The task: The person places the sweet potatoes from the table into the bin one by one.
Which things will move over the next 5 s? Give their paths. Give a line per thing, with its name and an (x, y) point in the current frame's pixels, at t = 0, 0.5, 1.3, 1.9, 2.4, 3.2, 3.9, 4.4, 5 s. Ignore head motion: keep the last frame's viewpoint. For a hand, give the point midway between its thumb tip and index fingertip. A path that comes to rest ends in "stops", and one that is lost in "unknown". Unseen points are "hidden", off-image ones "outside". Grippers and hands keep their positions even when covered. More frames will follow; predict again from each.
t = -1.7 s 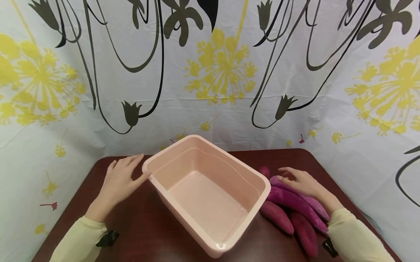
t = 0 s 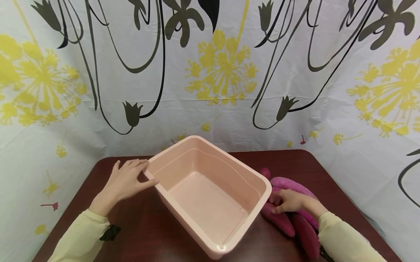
short reddish-purple sweet potato: (279, 220) (278, 222) (276, 225) (276, 223) (281, 215) (295, 201) (298, 184) (290, 171) (269, 161)
right hand: (274, 208) (273, 211) (270, 216) (271, 211) (276, 204) (292, 189) (293, 174) (284, 161) (263, 152)

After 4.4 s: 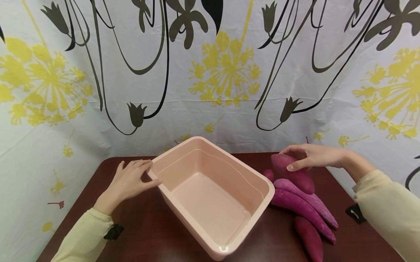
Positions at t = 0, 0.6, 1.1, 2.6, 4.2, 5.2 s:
short reddish-purple sweet potato: (293, 172) (272, 162) (252, 159) (203, 169) (202, 207) (207, 218)
right hand: (288, 163) (266, 153) (244, 150) (196, 166) (196, 208) (200, 219)

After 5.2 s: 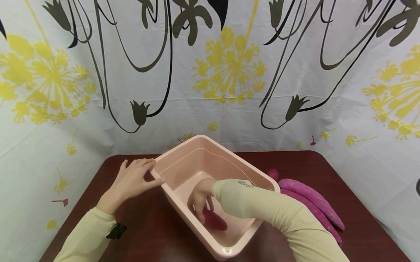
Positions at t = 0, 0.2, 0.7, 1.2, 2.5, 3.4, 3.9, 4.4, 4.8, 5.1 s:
right hand: (203, 220) (202, 220) (200, 214) (204, 194) (253, 162) (277, 169) (277, 179) (280, 188) (282, 194) (283, 195)

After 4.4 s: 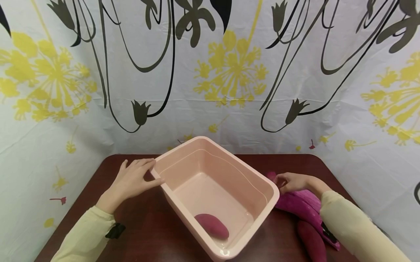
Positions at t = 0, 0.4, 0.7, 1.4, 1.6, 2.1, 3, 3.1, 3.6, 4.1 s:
right hand: (280, 191) (281, 196) (282, 198) (286, 199) (286, 199) (285, 200) (285, 200) (284, 200) (284, 197) (287, 188)

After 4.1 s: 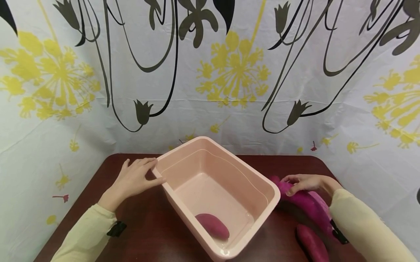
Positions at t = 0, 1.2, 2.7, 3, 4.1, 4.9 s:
long dark magenta sweet potato: (309, 204) (324, 180) (275, 145) (253, 143) (222, 158) (216, 175)
right hand: (288, 190) (301, 167) (251, 134) (230, 134) (200, 151) (197, 171)

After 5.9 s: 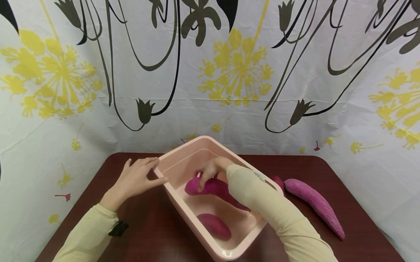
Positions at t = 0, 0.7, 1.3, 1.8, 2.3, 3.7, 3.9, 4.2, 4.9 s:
long dark magenta sweet potato: (217, 188) (218, 196) (219, 201) stops
right hand: (201, 186) (202, 192) (202, 199) (202, 203) (199, 198) (226, 146) (236, 144) (253, 147) (284, 161)

